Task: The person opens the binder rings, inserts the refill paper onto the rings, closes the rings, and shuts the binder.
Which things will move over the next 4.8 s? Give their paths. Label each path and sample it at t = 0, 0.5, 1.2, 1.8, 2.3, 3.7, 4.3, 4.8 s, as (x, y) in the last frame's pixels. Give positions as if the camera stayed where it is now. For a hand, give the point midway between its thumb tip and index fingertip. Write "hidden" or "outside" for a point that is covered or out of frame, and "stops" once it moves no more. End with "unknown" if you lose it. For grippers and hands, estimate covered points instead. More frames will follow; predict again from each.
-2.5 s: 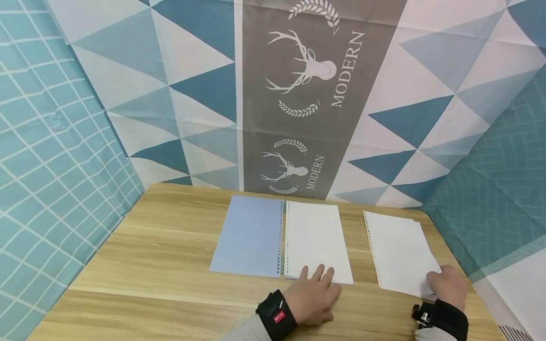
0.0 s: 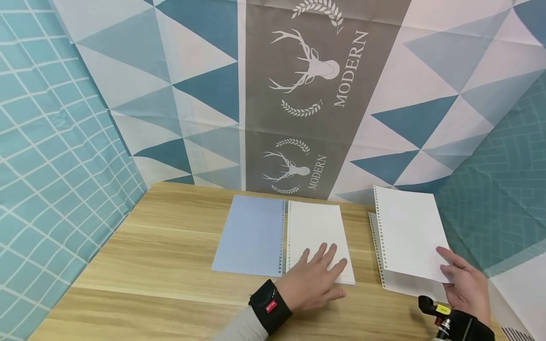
white punched refill sheet: hidden (410, 225) (399, 219) (396, 213) (392, 210) (368, 206) (361, 206) (351, 206)
left hand: (343, 279) (334, 265) (323, 252) unknown

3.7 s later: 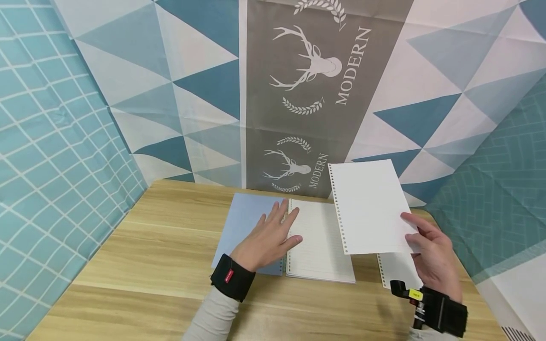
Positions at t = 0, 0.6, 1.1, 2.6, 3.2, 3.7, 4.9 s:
white punched refill sheet: (369, 205) (362, 205) (352, 205) (332, 231) (327, 236) (327, 236) (324, 243)
right hand: (401, 223) (394, 221) (383, 224) (353, 228) (347, 238) (348, 238) (347, 246)

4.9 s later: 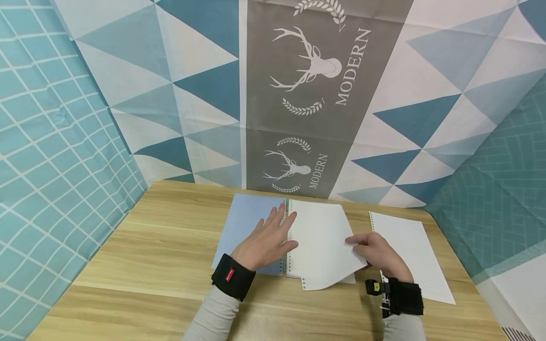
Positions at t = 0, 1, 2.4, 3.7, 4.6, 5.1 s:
white punched refill sheet: (324, 243) (325, 224) (319, 228) (317, 226) (318, 227) (319, 230)
right hand: (348, 247) (350, 232) (342, 237) stops

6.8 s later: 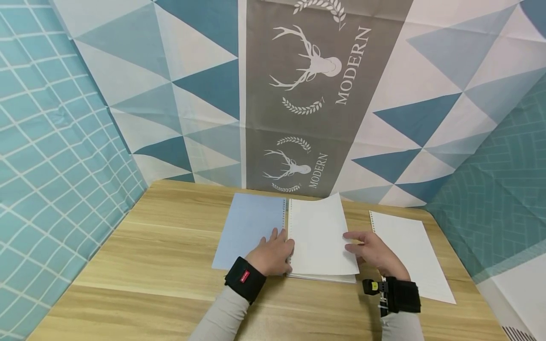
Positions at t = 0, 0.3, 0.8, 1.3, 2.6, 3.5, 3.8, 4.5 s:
left hand: (284, 267) (284, 268) (284, 268) (284, 265) (291, 257) (317, 266) (320, 272) (328, 286)
right hand: (341, 244) (341, 245) (338, 241) (332, 246) (339, 242) (376, 239) (402, 251) (430, 278)

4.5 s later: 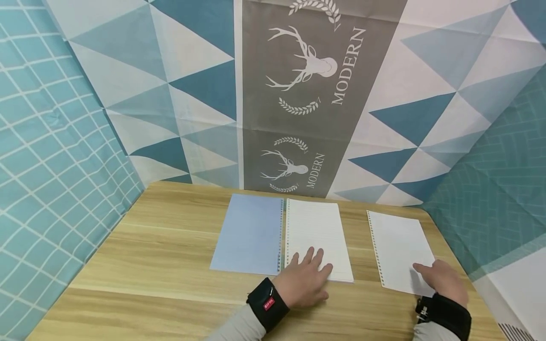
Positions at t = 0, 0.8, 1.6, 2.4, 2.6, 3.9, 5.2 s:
white punched refill sheet: (404, 253) (404, 253) (403, 253) (390, 259) (390, 256) (390, 238) hidden
left hand: (326, 285) (329, 295) (327, 299) (326, 299) (326, 299) (328, 298) (322, 269)
right hand: (427, 276) (435, 283) (436, 281) (437, 278) unknown

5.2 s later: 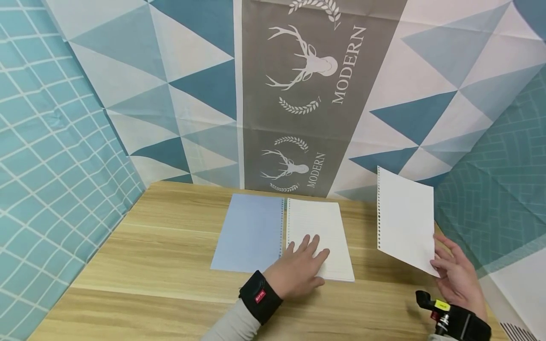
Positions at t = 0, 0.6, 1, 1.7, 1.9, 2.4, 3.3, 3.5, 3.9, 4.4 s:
white punched refill sheet: hidden (402, 211) (397, 208) (389, 204) (387, 203) (384, 201) (368, 199) (365, 198) (358, 200) (347, 202)
left hand: (323, 269) (325, 258) (321, 252) (309, 240) unknown

